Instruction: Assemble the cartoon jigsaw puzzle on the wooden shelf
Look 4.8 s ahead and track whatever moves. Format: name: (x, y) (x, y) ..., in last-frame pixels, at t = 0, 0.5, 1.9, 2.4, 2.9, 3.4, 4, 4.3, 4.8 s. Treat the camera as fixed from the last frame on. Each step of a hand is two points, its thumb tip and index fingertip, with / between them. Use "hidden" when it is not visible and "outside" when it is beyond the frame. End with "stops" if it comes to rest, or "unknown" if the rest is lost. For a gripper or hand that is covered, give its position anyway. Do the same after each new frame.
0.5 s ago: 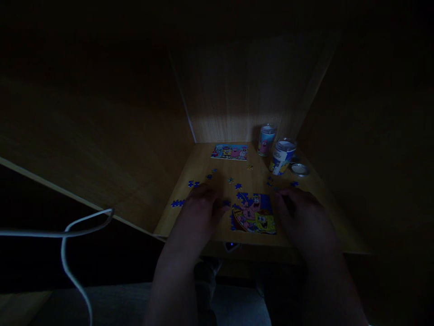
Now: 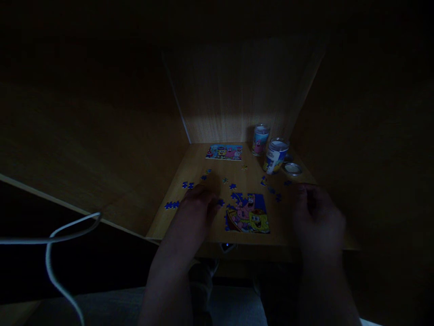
blue jigsaw piece: (221, 203) (221, 201) (232, 201) (241, 198) stops
left hand: (216, 204)/(220, 203) (217, 202)/(221, 204) (227, 204)/(230, 206) (236, 198)/(239, 195) (239, 195)/(248, 194) (239, 198)/(247, 195) (233, 200)/(248, 198) (231, 201)/(246, 197) (207, 199)/(225, 188)
right hand: (300, 189)/(296, 191) (323, 188)/(310, 191) (304, 188)/(298, 191) (298, 189)/(293, 191) (293, 189)/(289, 191) (290, 190)/(285, 191) stops

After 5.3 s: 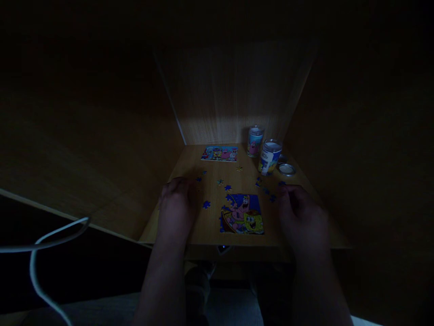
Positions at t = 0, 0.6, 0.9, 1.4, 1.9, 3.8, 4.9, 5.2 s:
blue jigsaw piece: (186, 187) (186, 187) (186, 187) (186, 187) (186, 187) (186, 187) (213, 195) (222, 198)
left hand: (183, 199)/(194, 184) (188, 197)/(198, 183) (214, 196)/(223, 187) (194, 195)/(199, 178) (197, 194)/(205, 184) unknown
right hand: (281, 191)/(279, 192) (281, 192)/(279, 193) (289, 189)/(283, 193) (306, 195)/(313, 182) (265, 196)/(270, 194) (268, 198)/(269, 196) stops

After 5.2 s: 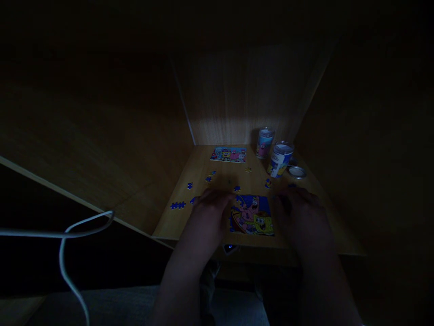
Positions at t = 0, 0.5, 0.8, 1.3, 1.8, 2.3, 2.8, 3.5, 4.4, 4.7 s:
blue jigsaw piece: (217, 204) (217, 204) (217, 204) (217, 204) (217, 204) (217, 204) (219, 201) (227, 197) stops
left hand: (222, 207)/(237, 198) (228, 198)/(232, 193) (231, 200)/(235, 195) (231, 196)/(236, 193) (220, 201)/(235, 198) (203, 199)/(207, 200) (216, 203)/(220, 202) (226, 198)/(228, 195) (192, 202)/(209, 187) (181, 200)/(191, 198)

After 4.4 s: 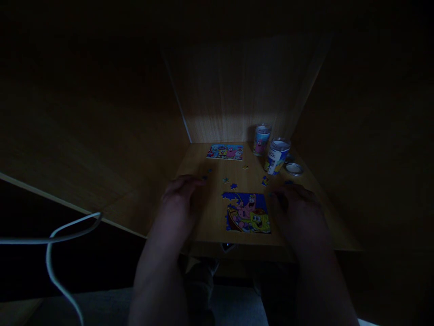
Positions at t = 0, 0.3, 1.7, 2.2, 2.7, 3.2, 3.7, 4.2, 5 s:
blue jigsaw piece: (189, 199) (189, 199) (217, 198) (174, 201) stops
blue jigsaw piece: (186, 184) (186, 184) (186, 184) (186, 184) (186, 184) (186, 185) (196, 187) stops
blue jigsaw piece: (176, 204) (176, 204) (176, 204) (176, 204) (176, 204) (188, 204) (204, 203) (218, 202) (217, 202)
left hand: (188, 201)/(205, 186) (177, 199)/(187, 197) (215, 200)/(219, 198) (174, 211)/(190, 201) (199, 215)/(213, 200) (200, 204)/(201, 190) (182, 212)/(193, 207) (216, 206)/(221, 204) (216, 205)/(216, 210)

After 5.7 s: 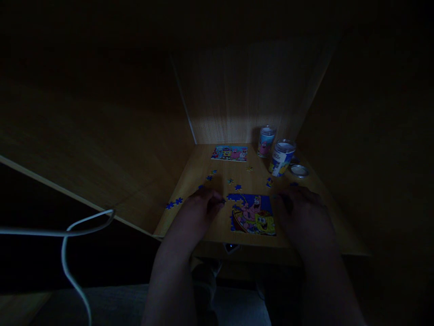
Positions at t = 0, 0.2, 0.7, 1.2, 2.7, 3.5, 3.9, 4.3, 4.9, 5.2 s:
left hand: (220, 204)/(223, 202) (216, 204)/(225, 203) (222, 203)/(226, 201) (224, 201)/(223, 201) (226, 200)/(230, 198) (226, 198)/(230, 197) (227, 198)/(227, 197) (226, 200)/(229, 199) (227, 199)/(230, 199) (219, 193)/(222, 193)
right hand: (280, 198)/(280, 198) (280, 198)/(280, 198) (280, 197)/(280, 197) (281, 198)/(280, 199) (280, 197)/(279, 198) (279, 198)/(279, 198) (268, 201)/(265, 197) (249, 211)/(241, 205) (249, 212)/(240, 206) (296, 196)/(290, 192)

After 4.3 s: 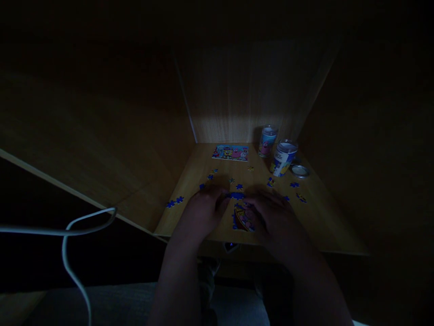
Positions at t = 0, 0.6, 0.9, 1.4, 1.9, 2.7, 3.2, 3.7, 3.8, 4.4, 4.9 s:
left hand: (227, 199)/(230, 198) (228, 198)/(231, 198) (221, 192)/(223, 192) (206, 190)/(211, 187) (205, 191)/(209, 185) (208, 189)/(212, 187) (209, 188)/(212, 187) (199, 195)/(209, 183) (200, 196)/(211, 184) (211, 197)/(220, 187) (241, 202)/(243, 190)
right hand: (251, 210)/(242, 204) (250, 211)/(241, 205) (298, 196)/(291, 192) (303, 202)/(302, 190) (290, 198)/(290, 191) (279, 201)/(279, 197) (279, 200)/(280, 198) (286, 197)/(285, 196) stops

